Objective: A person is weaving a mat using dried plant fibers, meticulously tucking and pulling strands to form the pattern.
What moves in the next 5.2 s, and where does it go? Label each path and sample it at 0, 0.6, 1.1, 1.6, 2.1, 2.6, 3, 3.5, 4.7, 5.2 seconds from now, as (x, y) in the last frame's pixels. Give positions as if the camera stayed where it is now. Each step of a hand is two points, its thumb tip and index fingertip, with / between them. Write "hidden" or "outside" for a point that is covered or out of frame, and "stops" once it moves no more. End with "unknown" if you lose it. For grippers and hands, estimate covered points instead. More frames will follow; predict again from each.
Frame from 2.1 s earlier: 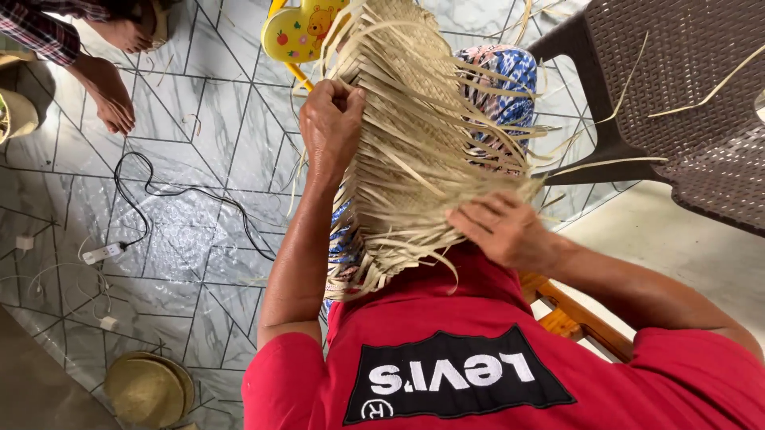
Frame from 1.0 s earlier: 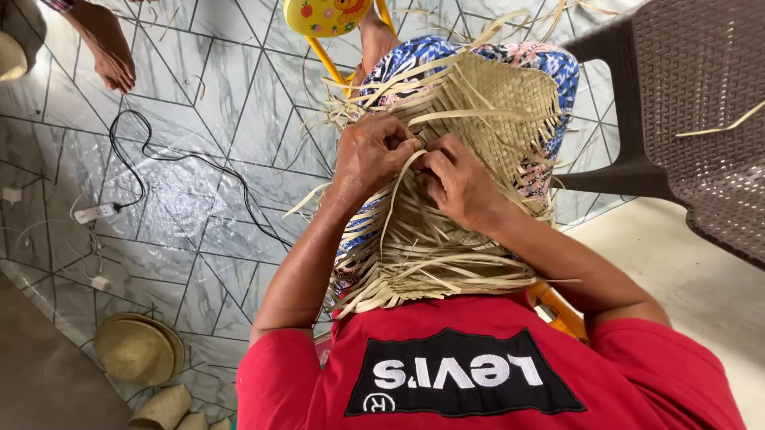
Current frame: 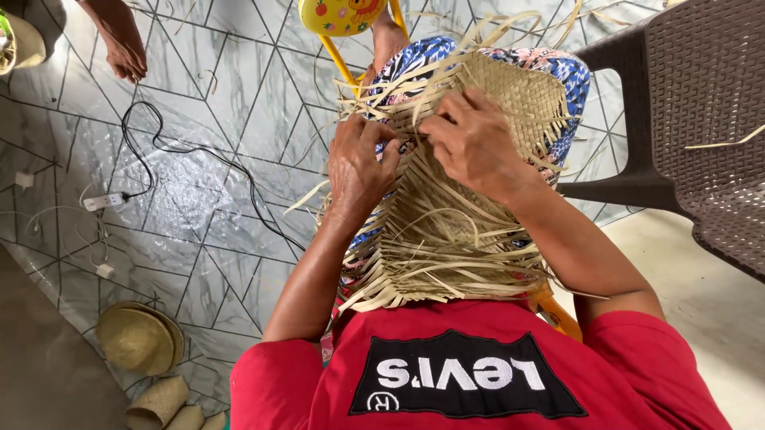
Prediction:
partly woven straw mat: (457, 182) (455, 182) (456, 179) (458, 181) (458, 183) (456, 178) (471, 166) (462, 179) (453, 175) (452, 173)
left hand: (394, 141)/(389, 140) (375, 145)/(365, 128) (332, 135)/(351, 97) (416, 184)/(413, 176) (420, 138)/(412, 137) (416, 139)/(413, 141) (419, 123)/(407, 146) (351, 205)/(357, 170) (410, 136)/(404, 134) (408, 135)/(407, 132)
right hand: (433, 133)/(427, 134) (423, 129)/(419, 128) (417, 138)/(419, 132) (418, 130)/(420, 131) (425, 133)/(435, 129) (418, 154)/(434, 145) (339, 358)/(344, 362) (448, 138)/(436, 134) (429, 146)/(440, 150) (426, 142)/(431, 144)

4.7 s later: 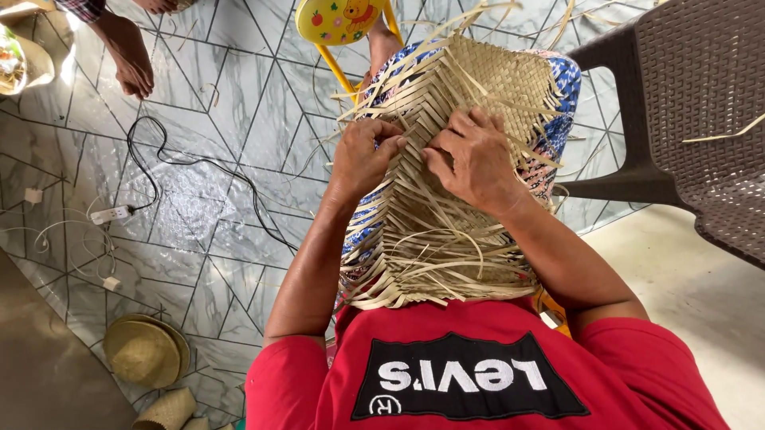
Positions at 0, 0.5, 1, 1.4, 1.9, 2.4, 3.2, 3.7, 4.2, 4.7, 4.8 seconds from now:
left hand: (408, 140)/(402, 138) (406, 140)/(405, 136) (407, 132)/(403, 132) (401, 142)/(400, 141) (398, 136)/(398, 142) (398, 136)/(401, 135) (402, 129)/(404, 129) (408, 128)/(409, 126) (404, 132)/(399, 136) (412, 120)/(410, 129) (411, 119)/(409, 130)
right hand: (426, 149)/(438, 153) (424, 146)/(429, 148) (414, 149)/(425, 149) (408, 125)/(407, 108) (378, 107)/(387, 106) (381, 109)/(391, 110) (455, 135)/(440, 126) (422, 151)/(436, 155) (415, 118)/(421, 119) (427, 117)/(433, 119) (428, 118)/(434, 121)

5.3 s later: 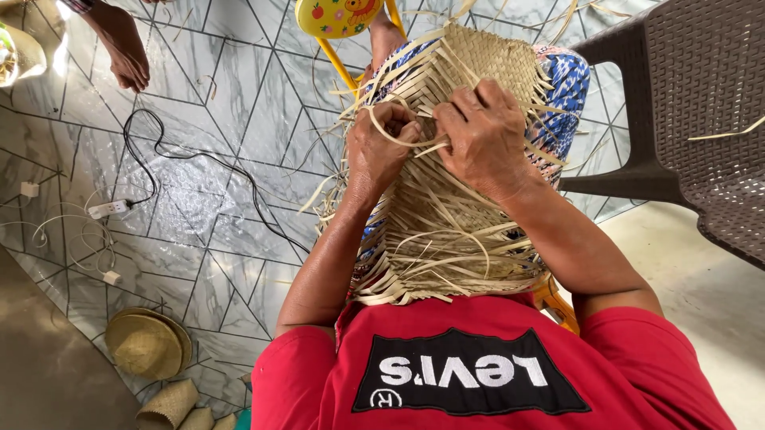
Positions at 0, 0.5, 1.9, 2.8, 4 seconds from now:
left hand: (421, 124)/(417, 123) (415, 124)/(412, 124) (420, 118)/(408, 123) (291, 31)/(295, 46) (340, 100)/(326, 97)
right hand: (438, 123)/(441, 117) (435, 128)/(444, 133) (710, 273)/(694, 246) (419, 154)/(421, 148) (422, 108)/(405, 110)

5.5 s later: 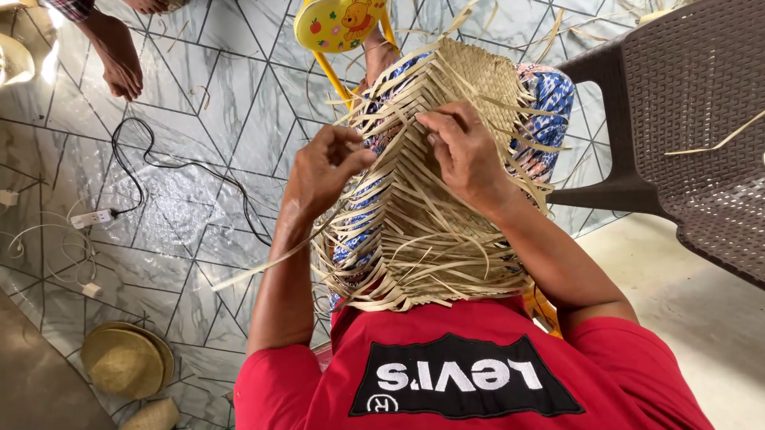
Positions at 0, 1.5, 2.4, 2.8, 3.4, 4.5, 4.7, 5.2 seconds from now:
left hand: (376, 153)/(359, 144) (402, 135)/(399, 135) (394, 151)/(398, 149) (395, 148)/(397, 147) (397, 158)/(384, 149) (400, 139)/(397, 135) (398, 137)/(392, 133) (393, 138)/(392, 142)
right hand: (433, 133)/(418, 119) (410, 132)/(422, 139) (413, 146)/(439, 154) (409, 143)/(422, 146) (423, 150)/(416, 139) (398, 123)/(401, 120) (387, 129)/(394, 119) (405, 112)/(412, 116)

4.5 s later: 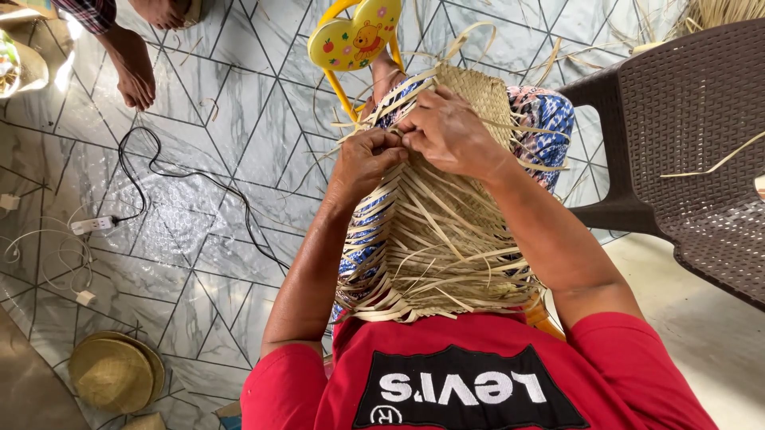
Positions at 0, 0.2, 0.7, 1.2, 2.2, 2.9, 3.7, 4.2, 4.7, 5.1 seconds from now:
left hand: (409, 153)/(407, 149) (407, 151)/(401, 147) (403, 151)/(401, 155) (405, 155)/(402, 154) (405, 158)/(404, 155) (402, 154)/(403, 154) (398, 159)/(402, 153) (397, 158)/(392, 160) (395, 154)/(390, 160) (405, 147)/(403, 151)
right hand: (408, 137)/(410, 135) (397, 143)/(404, 134) (416, 127)/(422, 131) (419, 163)/(425, 161) (415, 154)/(425, 157) (413, 151)/(423, 143) (385, 141)/(393, 135) (381, 128)/(400, 124) (396, 138)/(404, 142) (410, 169)/(419, 173)

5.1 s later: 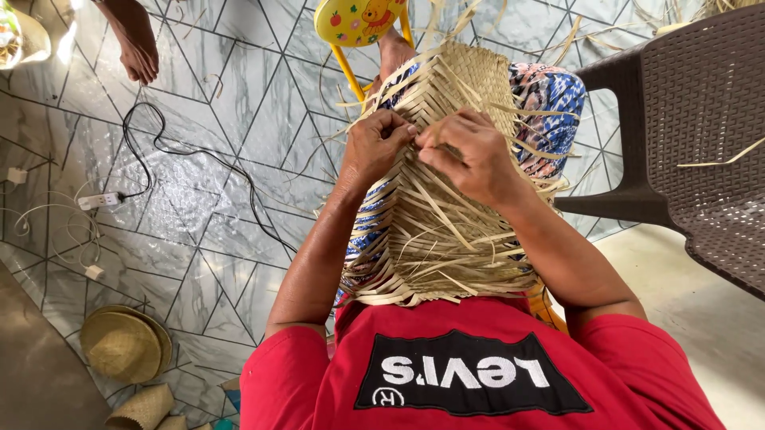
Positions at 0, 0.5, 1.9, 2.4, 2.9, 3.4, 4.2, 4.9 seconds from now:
partly woven straw mat: (442, 174) (443, 177) (449, 178) (447, 177) (448, 178) (443, 178) (456, 191) (442, 177)
left hand: (414, 127)/(411, 132) (418, 128)/(418, 128) (418, 128)/(414, 133) (429, 125)/(418, 133) (403, 124)/(399, 135) (392, 131)/(374, 138) (427, 130)/(405, 121) (341, 44)/(334, 51)
right hand: (419, 150)/(428, 154) (435, 147)/(453, 139) (503, 5)/outside (449, 140)/(453, 146) (433, 114)/(428, 112) (422, 122)/(419, 113) (435, 102)/(430, 109) (426, 125)/(430, 111)

